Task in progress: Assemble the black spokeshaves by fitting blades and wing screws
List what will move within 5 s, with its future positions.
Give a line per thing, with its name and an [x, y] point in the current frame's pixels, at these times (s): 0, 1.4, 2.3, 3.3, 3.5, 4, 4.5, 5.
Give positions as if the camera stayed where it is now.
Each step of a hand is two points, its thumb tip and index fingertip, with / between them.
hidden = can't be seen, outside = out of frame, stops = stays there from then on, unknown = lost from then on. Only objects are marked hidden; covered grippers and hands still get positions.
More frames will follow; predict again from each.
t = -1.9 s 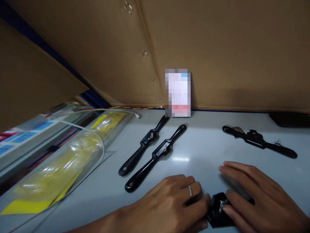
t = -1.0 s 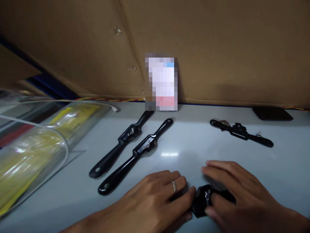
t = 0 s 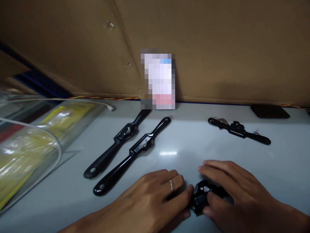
black spokeshave: [203, 198] [203, 199] [206, 198] [189, 156] [191, 155] [223, 132] [220, 131] [220, 131]
black spokeshave: [142, 145] [142, 145] [142, 145] [137, 150] [146, 150] [149, 156] [166, 165] [167, 166]
slotted steel blade: hidden hidden hidden hidden hidden [219, 153] [218, 153] [214, 148]
black cap iron: [202, 192] [202, 193] [209, 176] [233, 125] stops
silver wing screw: [205, 189] [207, 189] [216, 170] hidden hidden hidden hidden hidden
left hand: [188, 204]/[187, 206] [189, 204]/[191, 202] [189, 205]/[193, 197] [177, 164]/[178, 140] [180, 173]/[187, 146] [176, 169]/[184, 146] [177, 174]/[187, 153] [176, 174]/[186, 154]
right hand: [208, 197]/[209, 206] [211, 195]/[215, 215] [211, 169]/[209, 172] [212, 164]/[200, 150] [219, 162]/[198, 152] [242, 139]/[231, 136] [226, 148]/[225, 153] [222, 146]/[217, 141]

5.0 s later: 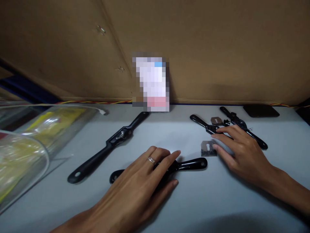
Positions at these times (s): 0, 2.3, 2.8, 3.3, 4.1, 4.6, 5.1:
black spokeshave: [162, 168] hidden hidden [189, 194] [189, 194] [193, 187] [191, 192]
slotted steel blade: [209, 148] [210, 142] stops

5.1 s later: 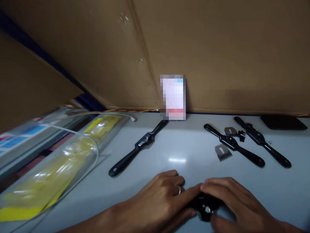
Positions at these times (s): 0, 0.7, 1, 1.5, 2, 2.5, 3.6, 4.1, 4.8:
black spokeshave: [204, 203] [207, 197] [205, 199] [207, 196] [207, 194] [207, 191] [207, 186] [208, 156] [211, 150]
black spokeshave: [144, 142] [144, 142] [144, 142] [144, 142] [144, 142] [144, 142] [146, 139] [146, 146] [219, 178]
silver wing screw: [208, 210] [207, 210] [207, 210] [216, 200] [219, 172] [219, 172] hidden hidden hidden
left hand: [196, 208]/[203, 191] [194, 205]/[205, 184] [195, 203]/[206, 185] [194, 204]/[205, 184] [195, 204]/[206, 185] [194, 199]/[199, 179] [161, 138]/[157, 130] [159, 150]/[155, 142] [231, 180]/[229, 165]
right hand: [212, 213]/[203, 205] [212, 210]/[205, 215] [214, 213]/[203, 220] [218, 202]/[208, 215] [205, 228]/[200, 214] [219, 228]/[204, 215] [208, 193]/[197, 177] [212, 159]/[205, 152] [223, 142]/[223, 132]

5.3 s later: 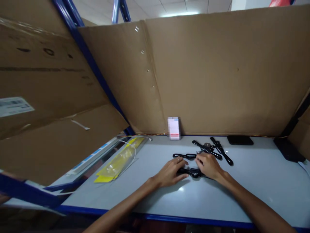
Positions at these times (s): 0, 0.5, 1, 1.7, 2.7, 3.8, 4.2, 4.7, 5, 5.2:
black spokeshave: [194, 172] [199, 176] [190, 171] [193, 171] [190, 173] [188, 169] stops
left hand: [188, 174]/[189, 165] [200, 184]/[201, 177] [191, 179]/[191, 171] [189, 181]/[189, 173] [185, 176]/[184, 172] [184, 175]/[189, 171] stops
right hand: [193, 162]/[194, 156] [199, 159]/[201, 163] [196, 165]/[197, 168] [194, 169]/[196, 165] [197, 164]/[198, 168] [189, 180]/[189, 185] [189, 178]/[189, 183] [190, 177]/[189, 181] stops

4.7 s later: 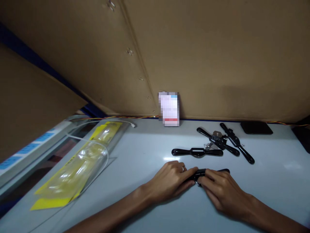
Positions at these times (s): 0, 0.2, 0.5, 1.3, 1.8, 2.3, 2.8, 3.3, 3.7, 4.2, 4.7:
silver wing screw: [199, 184] [200, 182] [199, 183] [202, 179] [199, 182] [199, 182] [201, 178] [201, 178] [202, 177] [202, 176] [203, 167]
right hand: [203, 184]/[200, 187] [202, 182]/[201, 186] [204, 183]/[201, 187] [201, 182]/[198, 178] [202, 186]/[199, 188] [205, 181]/[199, 185] [202, 179]/[200, 181] [201, 180]/[202, 182] [199, 183]/[201, 186] [203, 179]/[198, 178] [200, 176]/[201, 180]

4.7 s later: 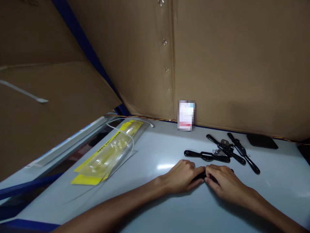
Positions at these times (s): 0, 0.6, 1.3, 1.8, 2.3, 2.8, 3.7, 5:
black spokeshave: [204, 174] [208, 175] [203, 174] [205, 177] [206, 174] [200, 158] [200, 153] [200, 153]
black spokeshave: [240, 149] [240, 149] [240, 149] [240, 149] [238, 149] [235, 147] hidden [213, 189]
slotted steel blade: hidden [207, 181] [214, 169] [218, 161] [218, 167] [218, 167] [218, 166] [218, 176]
black cap iron: hidden [208, 176] [207, 174] [226, 155] [230, 161] stops
silver wing screw: [210, 172] [212, 162] [207, 164] [207, 164] [207, 164] hidden hidden hidden
left hand: [202, 183]/[203, 173] [199, 180]/[203, 171] [198, 178]/[203, 170] [196, 178]/[203, 171] [197, 174]/[203, 168] [192, 160]/[196, 154] unknown
right hand: [208, 178]/[209, 181] [219, 161]/[212, 158] [210, 180]/[206, 181] [221, 152]/[222, 151] [238, 150]/[241, 146] [236, 147]/[238, 144] [219, 163]/[219, 167] [217, 178]/[221, 180]

